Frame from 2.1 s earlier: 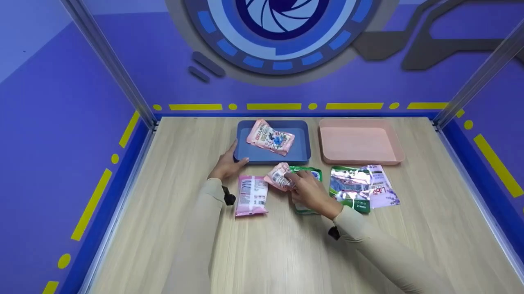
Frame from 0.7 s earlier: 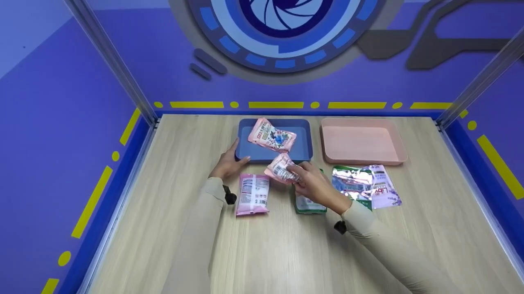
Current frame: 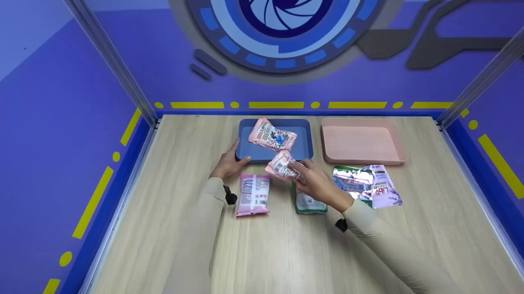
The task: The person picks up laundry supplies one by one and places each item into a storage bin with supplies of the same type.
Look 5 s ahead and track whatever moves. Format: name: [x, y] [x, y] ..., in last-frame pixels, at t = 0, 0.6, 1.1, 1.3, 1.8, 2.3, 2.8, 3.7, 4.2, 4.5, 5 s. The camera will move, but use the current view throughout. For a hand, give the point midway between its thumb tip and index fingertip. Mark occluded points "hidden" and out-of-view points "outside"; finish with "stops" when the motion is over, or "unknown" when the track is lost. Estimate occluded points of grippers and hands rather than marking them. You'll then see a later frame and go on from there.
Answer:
light pink detergent pouch: [282, 166] [285, 162] [285, 158] [285, 156] [285, 153] [283, 150] [283, 146] [277, 141] [274, 138] [272, 136] [269, 135]
right hand: [295, 176] [296, 172] [296, 168] [296, 166] [297, 163] [294, 161] [294, 157] [286, 150] [281, 148] [279, 145] [276, 144]

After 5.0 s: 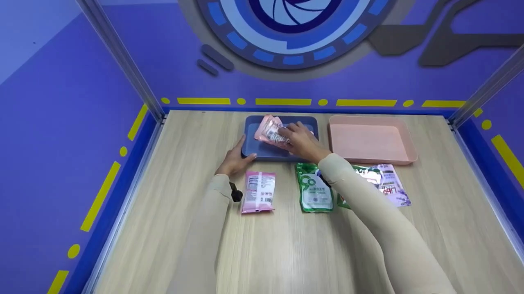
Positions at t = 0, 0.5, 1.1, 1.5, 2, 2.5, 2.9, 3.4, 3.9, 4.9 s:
right hand: [283, 142] [280, 142] [278, 143] [277, 145] [278, 146] [277, 146] [278, 146] [280, 145] [282, 145] [283, 156]

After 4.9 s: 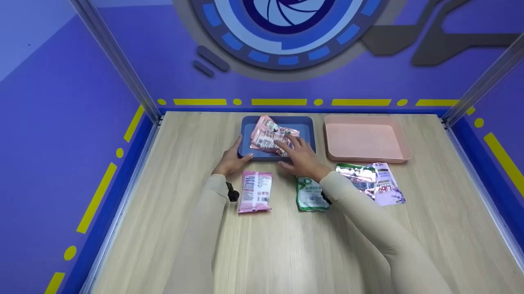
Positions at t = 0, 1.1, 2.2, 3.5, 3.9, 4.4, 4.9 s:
right hand: [279, 155] [264, 178] [255, 197] stops

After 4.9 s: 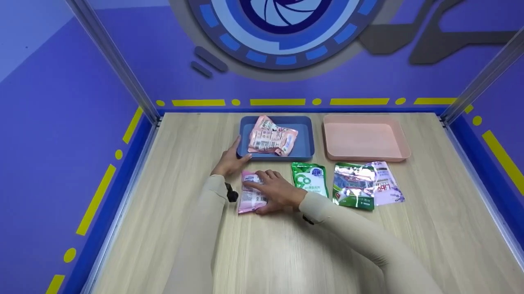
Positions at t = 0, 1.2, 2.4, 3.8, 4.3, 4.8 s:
pink and lilac rectangular packet: [255, 193] [256, 194] [265, 190] [273, 180] stops
right hand: [253, 200] [254, 198] [264, 193] [272, 186] [273, 184] [274, 182]

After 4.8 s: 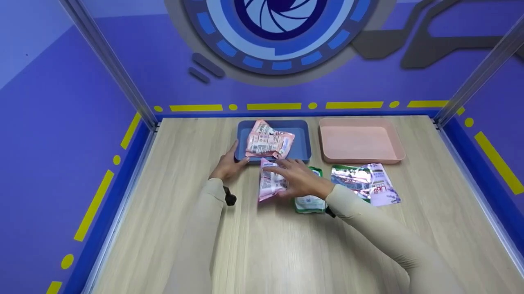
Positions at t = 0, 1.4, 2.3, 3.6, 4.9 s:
pink and lilac rectangular packet: [273, 180] [274, 171] [277, 160] [282, 146] [286, 140]
right hand: [272, 185] [274, 177] [277, 167] [282, 152] [286, 142]

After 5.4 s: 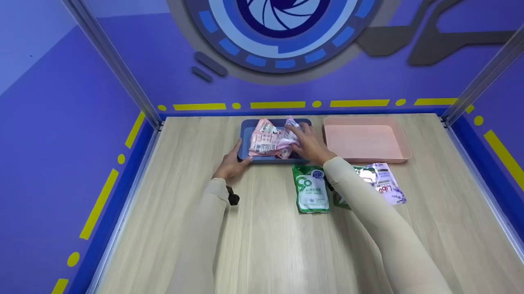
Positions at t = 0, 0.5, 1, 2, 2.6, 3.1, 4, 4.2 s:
right hand: [290, 138] [290, 139] [292, 141] [291, 145] [289, 147] [290, 147] [295, 156] [296, 160]

